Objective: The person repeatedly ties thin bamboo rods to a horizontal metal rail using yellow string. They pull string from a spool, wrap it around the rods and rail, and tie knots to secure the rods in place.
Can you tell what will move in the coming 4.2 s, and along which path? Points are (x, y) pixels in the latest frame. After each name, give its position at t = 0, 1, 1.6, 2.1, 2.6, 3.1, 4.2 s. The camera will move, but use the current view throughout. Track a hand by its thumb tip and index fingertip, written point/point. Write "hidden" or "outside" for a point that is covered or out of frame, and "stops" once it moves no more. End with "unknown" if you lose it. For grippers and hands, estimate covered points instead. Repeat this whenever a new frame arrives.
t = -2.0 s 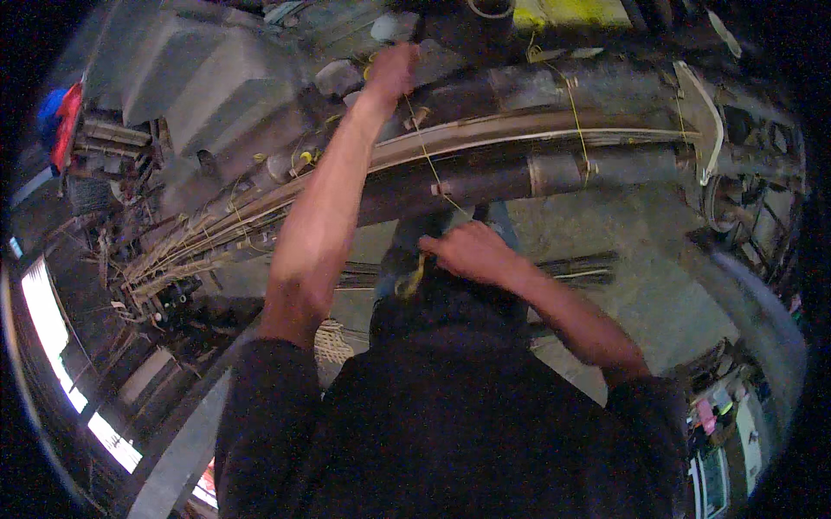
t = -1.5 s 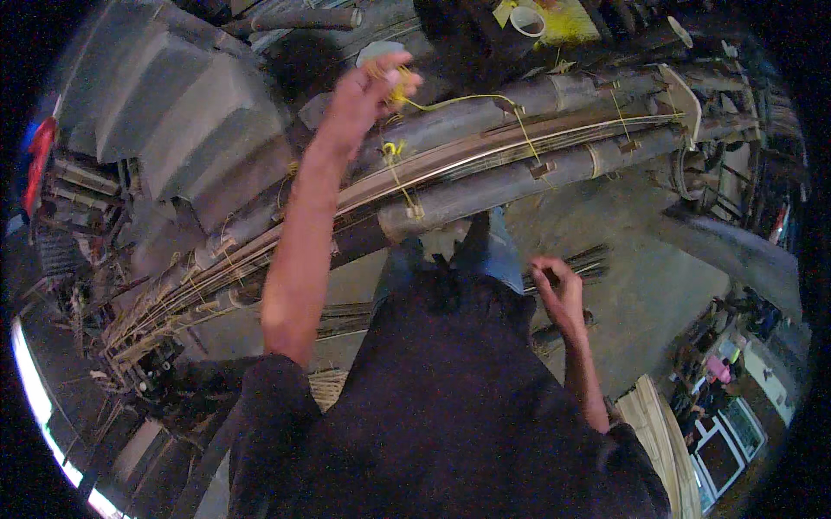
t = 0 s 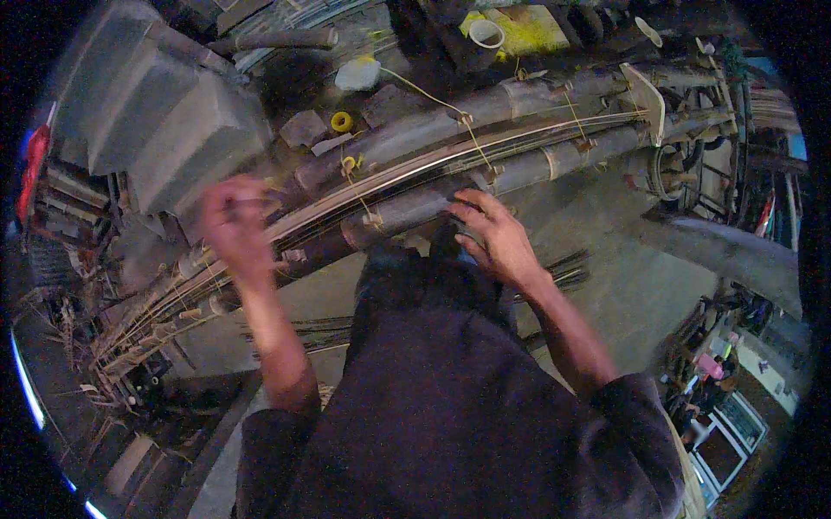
yellow string: (418, 88) (399, 175) (445, 171) (447, 152) (442, 204) (451, 222) (451, 210)
left hand: (248, 190)/(248, 189) (290, 189)/(277, 197) (468, 219)/(469, 206) (468, 193)/(468, 178) (435, 204)/(433, 188) (442, 217)/(440, 211) (435, 212)/(433, 209)
right hand: (464, 230)/(454, 206) (450, 255)/(461, 253) (496, 218)/(496, 215) (489, 196)/(493, 193) (451, 209)/(456, 205) (456, 213)/(452, 208) (469, 183)/(474, 181)

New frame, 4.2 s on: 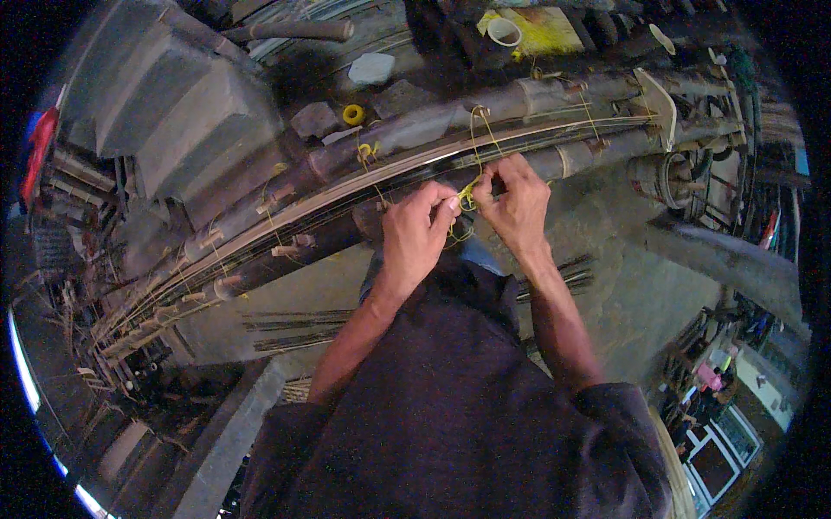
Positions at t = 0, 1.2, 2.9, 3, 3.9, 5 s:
yellow string: (466, 201) (473, 204) (461, 219) (462, 220) (451, 217) (476, 200)
left hand: (453, 201)/(451, 198) (461, 190)/(465, 192) (450, 213)/(445, 211) (457, 214)/(452, 213) (454, 219)/(444, 209) (468, 200)/(468, 197)
right hand: (487, 174)/(492, 172) (497, 224)/(494, 215) (460, 325)/(459, 318) (452, 328)/(449, 323) (495, 222)/(494, 219) (490, 206)/(490, 197)

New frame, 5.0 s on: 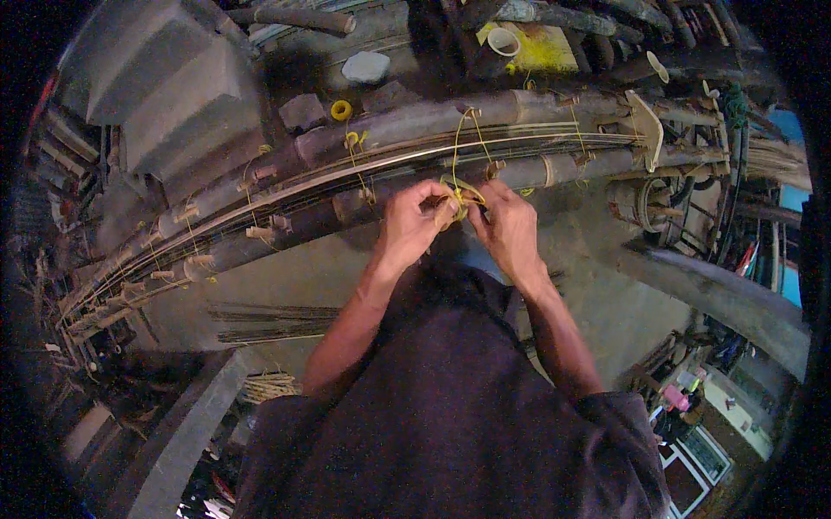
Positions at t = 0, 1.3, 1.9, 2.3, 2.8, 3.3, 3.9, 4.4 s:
yellow string: (458, 199) (448, 193) (459, 188) (448, 181) (440, 227) (398, 259) (451, 277) (436, 220)
left hand: (451, 197)/(450, 195) (444, 194)/(438, 187) (439, 194)/(442, 198) (426, 213)/(428, 219) (392, 261)/(387, 264) (369, 310)/(369, 294) (325, 402)/(318, 402) (446, 258)/(456, 251)
right hand: (472, 206)/(473, 196) (455, 195)/(468, 180) (500, 152)/(513, 132) (445, 207)/(444, 210) (469, 254)/(466, 249) (482, 249)/(470, 250) (507, 224)/(480, 219) (450, 256)/(442, 255)

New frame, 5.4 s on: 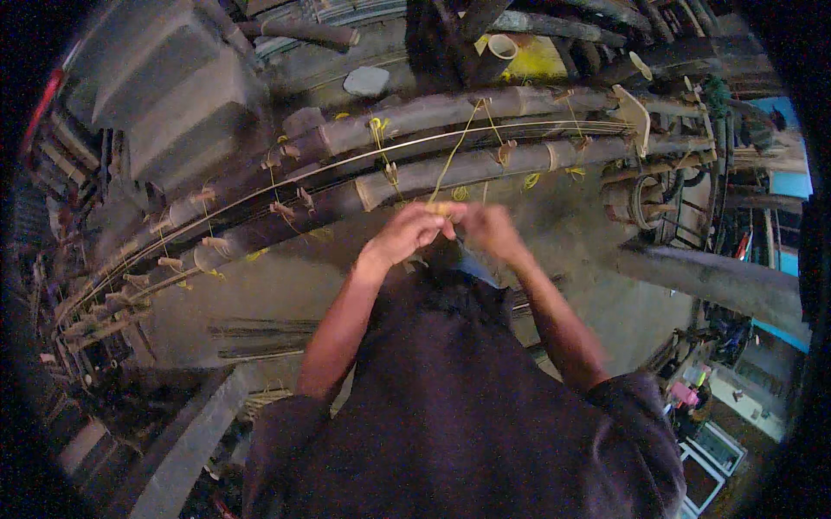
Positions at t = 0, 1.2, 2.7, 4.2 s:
yellow string: (438, 201) (483, 179) (480, 124) (500, 115)
left hand: (439, 221)/(457, 215) (469, 210)/(469, 195) (451, 126)/(454, 116) (410, 104)/(407, 96)
right hand: (463, 224)/(462, 229) (487, 193)/(484, 188) (491, 127)/(481, 140) (549, 354)/(525, 331)

